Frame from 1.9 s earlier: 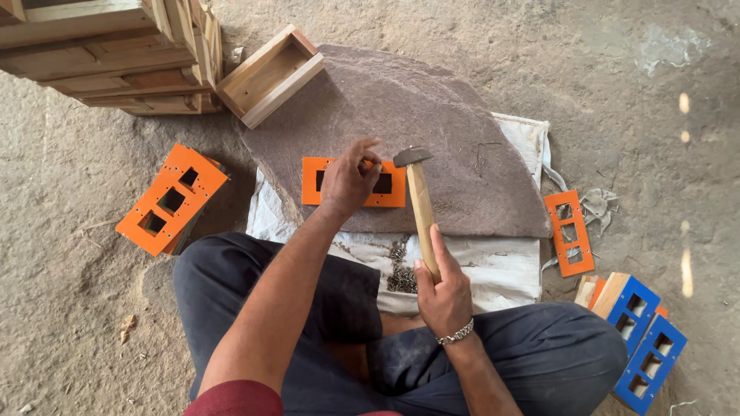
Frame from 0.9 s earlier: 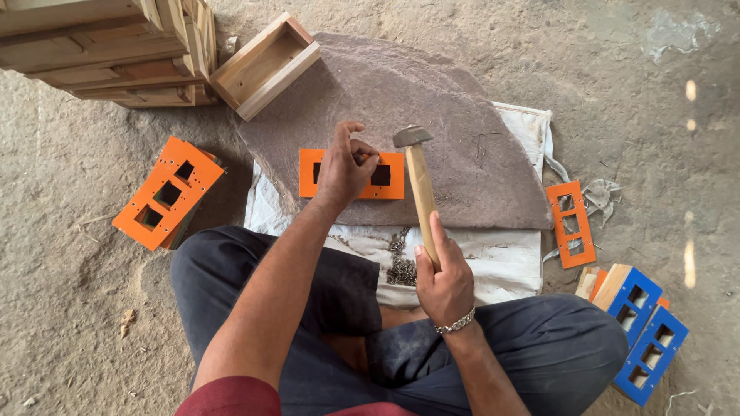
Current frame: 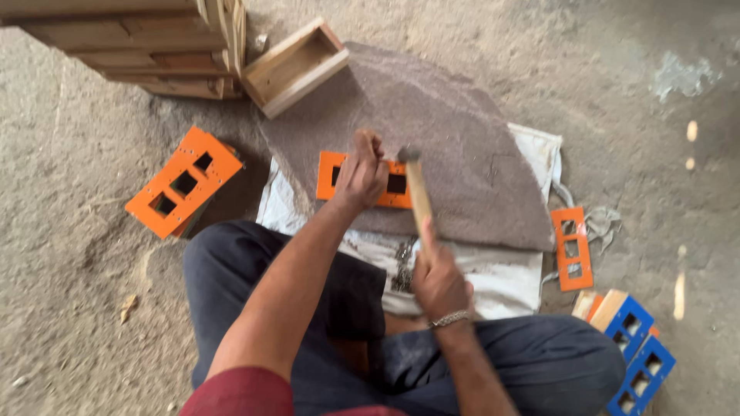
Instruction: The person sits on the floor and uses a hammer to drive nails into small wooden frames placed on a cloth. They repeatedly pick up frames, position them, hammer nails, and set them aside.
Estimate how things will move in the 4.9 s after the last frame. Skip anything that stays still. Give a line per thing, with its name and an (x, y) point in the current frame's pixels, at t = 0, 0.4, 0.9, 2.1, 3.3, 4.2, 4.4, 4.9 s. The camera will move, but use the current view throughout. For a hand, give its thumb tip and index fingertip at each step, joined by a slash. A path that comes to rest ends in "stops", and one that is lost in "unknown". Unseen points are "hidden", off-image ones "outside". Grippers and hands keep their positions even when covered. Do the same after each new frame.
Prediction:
wooden-handled hammer: (419, 198) (443, 197) (451, 212) (440, 203) (465, 230) (446, 214) (422, 208) (404, 198)
left hand: (380, 160)/(375, 144) (379, 157)/(378, 142) (312, 186)/(337, 134) (406, 248)/(408, 240) (354, 176)/(356, 174) (367, 158)/(368, 157) (367, 159)/(370, 157) (370, 159)/(368, 134)
right hand: (419, 254)/(430, 232) (431, 257)/(458, 223) (438, 232)/(454, 217) (427, 219)/(441, 206) (455, 241)/(461, 222) (434, 265)/(460, 231) (415, 265)/(436, 229) (407, 251)/(421, 212)

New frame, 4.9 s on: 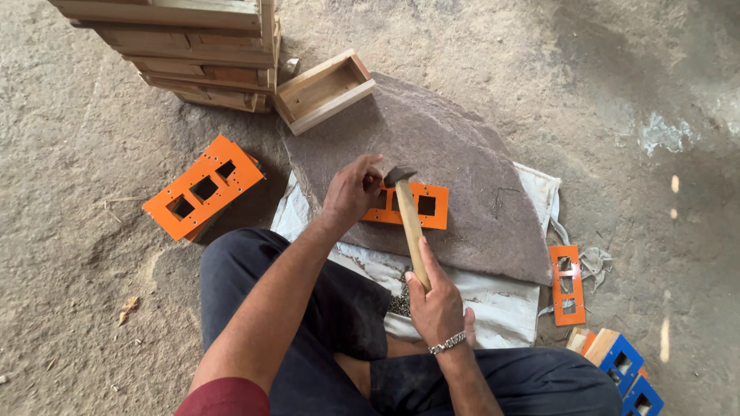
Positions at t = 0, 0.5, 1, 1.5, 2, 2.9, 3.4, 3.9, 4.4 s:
wooden-handled hammer: (410, 222) (420, 218) (520, 180) (454, 212) (472, 248) (447, 251) (430, 248) (439, 250) (437, 247)
wooden frame with orange three-hole faceplate: (402, 202) (402, 202) (402, 202) (402, 202) (394, 182) (391, 196) (381, 198) stops
left hand: (379, 182)/(380, 158) (376, 181)/(370, 154) (361, 176)/(361, 152) (369, 177)/(354, 144) (382, 216)/(375, 168) (380, 224)/(382, 171) (384, 290)/(386, 286) (376, 289)/(376, 289) (393, 255)/(391, 251)
right hand: (409, 274)/(426, 237) (412, 271)/(431, 236) (474, 270)/(496, 240) (437, 267)/(460, 238) (446, 283)/(475, 256) (429, 273)/(455, 249) (416, 279)/(438, 250) stops

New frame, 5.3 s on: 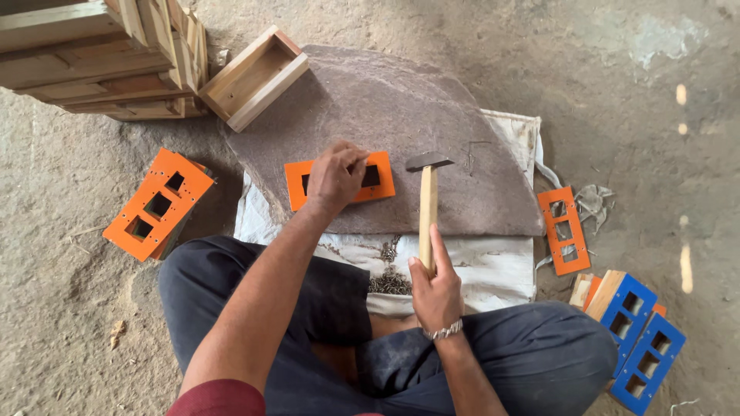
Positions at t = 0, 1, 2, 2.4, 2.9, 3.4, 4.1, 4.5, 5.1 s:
wooden-handled hammer: (428, 213) (403, 197) (404, 195) (558, 112) (437, 178) (446, 207) (455, 221) (452, 218) (444, 217)
left hand: (364, 159)/(366, 155) (370, 158)/(354, 134) (369, 157)/(351, 133) (362, 155)/(349, 126) (361, 152)/(353, 130) (354, 152)/(343, 122) (335, 191)/(352, 128) (392, 266)/(394, 261) (391, 257)/(389, 256)
right hand: (413, 258)/(437, 223) (406, 251)/(416, 212) (410, 252)/(418, 212) (493, 244)/(533, 208) (423, 240)/(439, 206) (435, 255)/(458, 217) (441, 237)/(462, 213) (438, 234)/(457, 212) (430, 231)/(450, 211)

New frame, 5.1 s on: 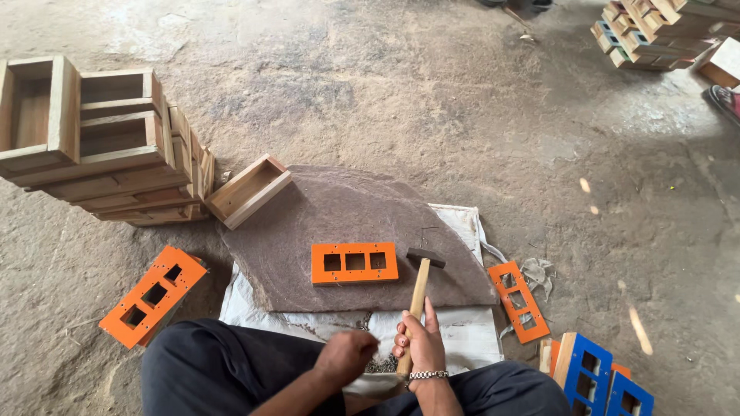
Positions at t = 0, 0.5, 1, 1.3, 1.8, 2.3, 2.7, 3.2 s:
wooden-handled hammer: (417, 300) (424, 302) (424, 305) (427, 283) (384, 284) (387, 272) (390, 272) (389, 279)
left hand: (373, 347)/(371, 347) (326, 253)/(331, 249) (340, 251)/(342, 248) (345, 254)/(346, 250) (349, 252)/(350, 235) (349, 252)/(338, 225) (343, 250)/(333, 225) (336, 234)/(337, 228)
right hand: (405, 314)/(423, 295) (412, 318)/(429, 297) (413, 325)/(430, 301) (408, 333)/(436, 299) (390, 336)/(397, 296) (390, 328)/(397, 287) (402, 327)/(411, 287) (397, 331)/(402, 292)

